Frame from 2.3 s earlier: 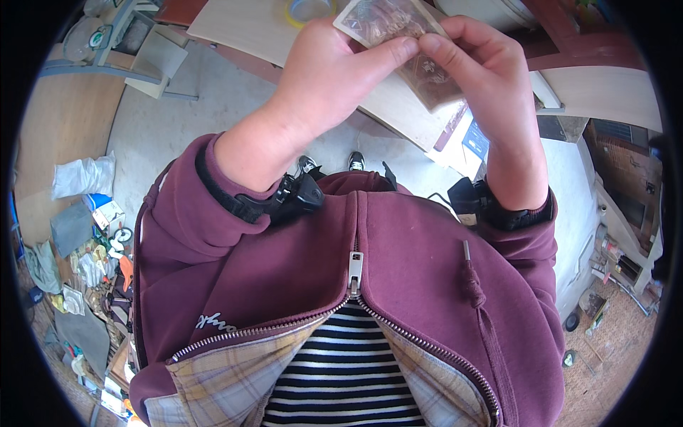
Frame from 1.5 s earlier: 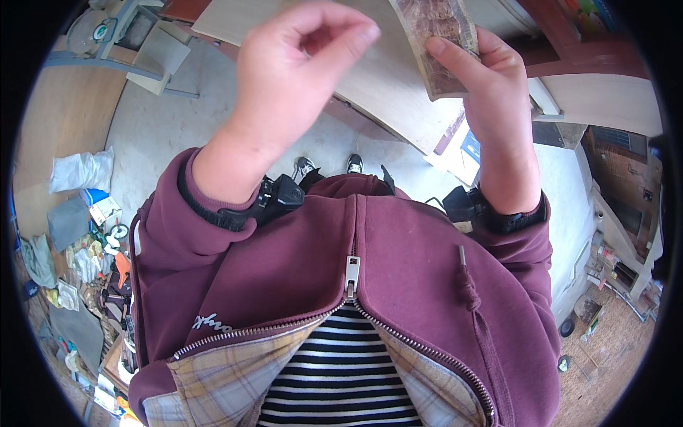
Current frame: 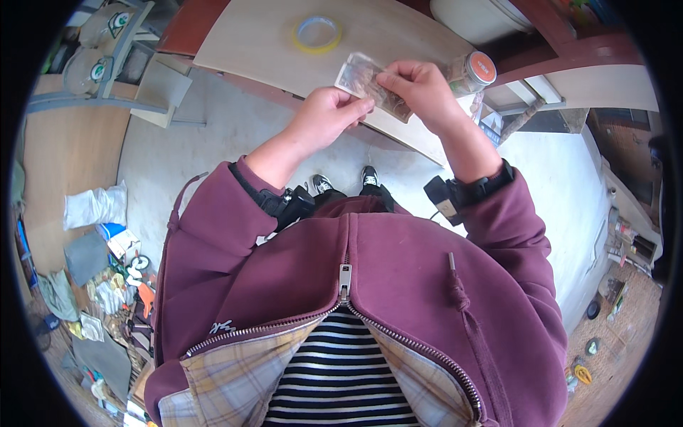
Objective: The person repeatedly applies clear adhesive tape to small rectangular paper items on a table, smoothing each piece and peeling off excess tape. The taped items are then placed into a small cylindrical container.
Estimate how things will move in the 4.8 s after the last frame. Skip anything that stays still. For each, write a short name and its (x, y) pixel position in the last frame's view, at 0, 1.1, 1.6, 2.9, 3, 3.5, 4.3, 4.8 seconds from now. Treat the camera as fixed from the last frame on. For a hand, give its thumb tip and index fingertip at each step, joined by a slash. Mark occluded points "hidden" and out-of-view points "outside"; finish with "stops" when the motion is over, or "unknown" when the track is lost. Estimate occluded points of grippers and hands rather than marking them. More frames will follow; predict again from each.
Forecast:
worn purple-brown banknote: (374, 88) (386, 97) (392, 98) (389, 78) stops
yellowish roll of clear tape: (317, 34) (317, 34) (317, 34) (350, 45) (357, 41) (382, 50) (381, 62) (383, 58)
left hand: (371, 101)/(365, 112) (360, 115)/(374, 85) (361, 117)/(387, 92) (324, 60)/(328, 58) (328, 61)/(336, 58) (329, 82)/(344, 73) (327, 84)/(361, 84) (336, 78)/(367, 56)
right hand: (378, 79)/(378, 87) (388, 121)/(395, 92) (395, 116)/(398, 96) (379, 91)/(397, 64) (379, 78)/(404, 50) (389, 77)/(410, 33) (402, 72)/(421, 44) (398, 78)/(427, 49)

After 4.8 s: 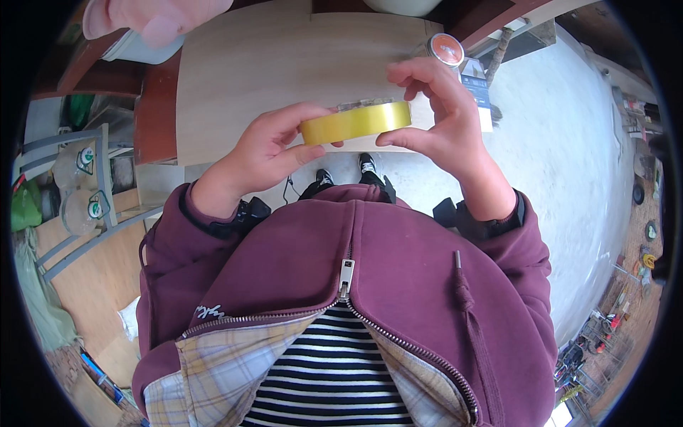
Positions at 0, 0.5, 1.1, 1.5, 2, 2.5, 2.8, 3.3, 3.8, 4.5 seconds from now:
yellowish roll of clear tape: (355, 122) (364, 120) (356, 92) (349, 75) (348, 70) (332, 114) (310, 114) (287, 289) (281, 295) (244, 102)
left hand: (322, 157)/(338, 120) (318, 141)/(338, 111) (311, 121)/(324, 101) (308, 114)/(328, 95) (310, 108)/(330, 90) (323, 142)/(311, 116) (307, 187)/(289, 157) (202, 370)/(207, 330) (202, 366)/(215, 349) (254, 126)/(247, 117)
right hand: (378, 132)/(391, 87) (382, 146)/(391, 107) (390, 117)/(406, 74) (389, 99)/(400, 70) (398, 91)/(405, 78) (427, 87)/(430, 84) (504, 117)/(506, 119) (606, 298)/(597, 319) (605, 257)/(595, 272) (428, 110)/(435, 106)

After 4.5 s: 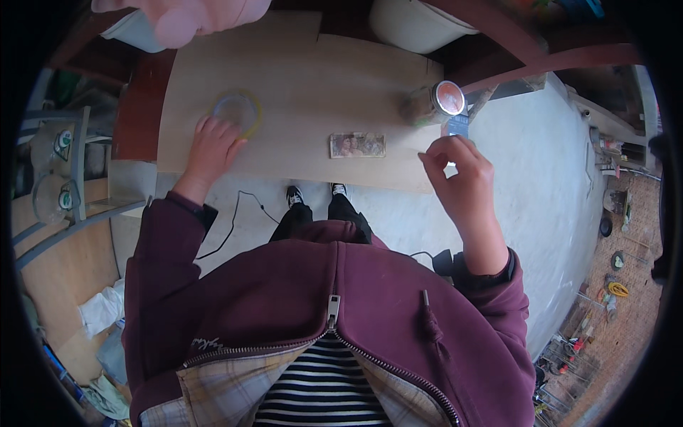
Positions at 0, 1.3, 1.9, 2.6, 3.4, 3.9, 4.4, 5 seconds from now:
worn purple-brown banknote: (357, 145) (357, 145) (357, 145) (357, 145) (357, 145) (357, 143) (364, 140) (381, 163)
left hand: (243, 142)/(237, 130) (335, 137)/(320, 143) (333, 137)/(318, 140) (335, 136)/(320, 139) (335, 137)/(314, 138) (342, 141)/(341, 124) (357, 141)/(352, 134) (370, 156)/(356, 156)
right hand: (426, 158)/(435, 156) (371, 131)/(373, 132) (364, 130)/(368, 131) (367, 129)/(368, 130) (367, 127)/(371, 125) (368, 132)/(371, 120) (364, 142)/(370, 136) (387, 157)/(395, 149)

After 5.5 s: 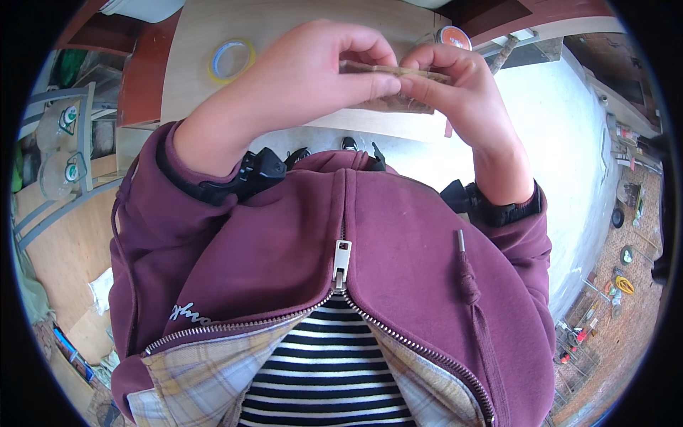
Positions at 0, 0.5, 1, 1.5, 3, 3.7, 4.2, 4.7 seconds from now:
worn purple-brown banknote: (395, 90) (396, 68) (407, 64) (426, 78) (408, 97) (407, 92) (402, 88) (397, 83)
left hand: (390, 78)/(384, 78) (385, 50)/(377, 45) (391, 49)/(402, 29) (413, 55)/(420, 42) (392, 66)/(386, 64) (376, 53)/(354, 16) (373, 50)/(368, 30) (387, 41)/(396, 19)
right hand: (397, 78)/(401, 78) (415, 53)/(429, 43) (430, 56)/(428, 35) (434, 59)/(437, 46) (424, 75)/(423, 75) (402, 64)/(403, 66) (415, 45)/(429, 35) (417, 48)/(425, 29)

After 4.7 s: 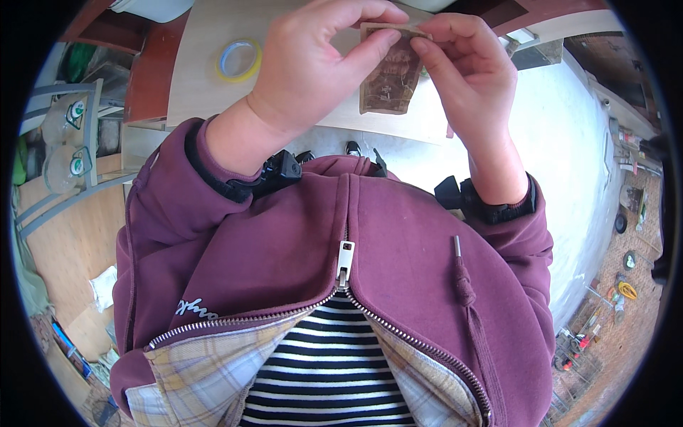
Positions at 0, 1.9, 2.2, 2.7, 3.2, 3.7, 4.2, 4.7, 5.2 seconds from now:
worn purple-brown banknote: (392, 69) (366, 74) (324, 67) (329, 76) stops
clear plastic jar: (451, 42) (451, 42) (449, 52) (411, 52) (404, 67) (397, 59) (390, 55) (364, 57) (340, 57)
round lid with orange label: (455, 37) (455, 37) (451, 42) (424, 47) (419, 70) (434, 51) (408, 56) stops
worn brownish banknote: hidden hidden hidden hidden hidden hidden (383, 75) (467, 12) (359, 61)
left hand: (385, 37)/(393, 17) (339, 51)/(338, 60) (309, 57)/(289, 32) (404, 95)/(397, 40) (395, 106)/(400, 54) (388, 99)/(386, 47) (370, 94)/(372, 33) (358, 100)/(344, 37) (348, 103)/(328, 36)
right hand: (414, 43)/(420, 25) (387, 88)/(399, 94) (433, 51)/(449, 30) (400, 59)/(417, 42) (410, 89)/(404, 54) (433, 73)/(417, 45) (421, 48)/(428, 28) (477, 23)/(468, 22) (427, 28)/(431, 17)

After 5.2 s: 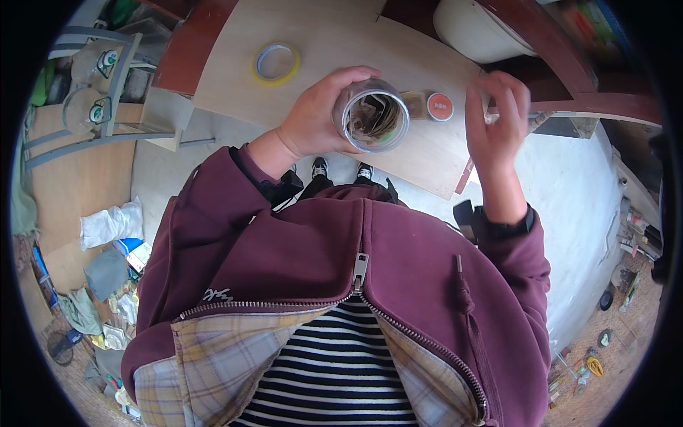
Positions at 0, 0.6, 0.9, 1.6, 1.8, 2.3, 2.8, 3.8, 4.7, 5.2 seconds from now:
clear plastic jar: (370, 114) (347, 89) (329, 76) (354, 76) (329, 68) (317, 78) (326, 58) (366, 86) (331, 34) (334, 21)
worn tan banknote: hidden hidden hidden hidden (403, 74) (387, 87) stops
bunch of folded banknotes: hidden hidden hidden hidden hidden hidden hidden hidden (440, 91) (456, 114)
left hand: (369, 144)/(368, 75) (359, 113)/(332, 53) (343, 98)/(305, 46) (353, 92)/(360, 45) (338, 93)/(324, 37) (326, 104)/(298, 46) (333, 76)/(313, 26) (341, 95)/(375, 41) (348, 59)/(323, 15) (351, 42)/(321, 9)
right hand: (467, 92)/(475, 83) (386, 140)/(368, 120) (348, 141)/(350, 114) (377, 92)/(377, 91) (437, 84)/(436, 90) (405, 94)/(411, 83) (353, 76)/(357, 54) (383, 131)/(367, 107) (443, 102)/(448, 93) (460, 116)/(458, 122)

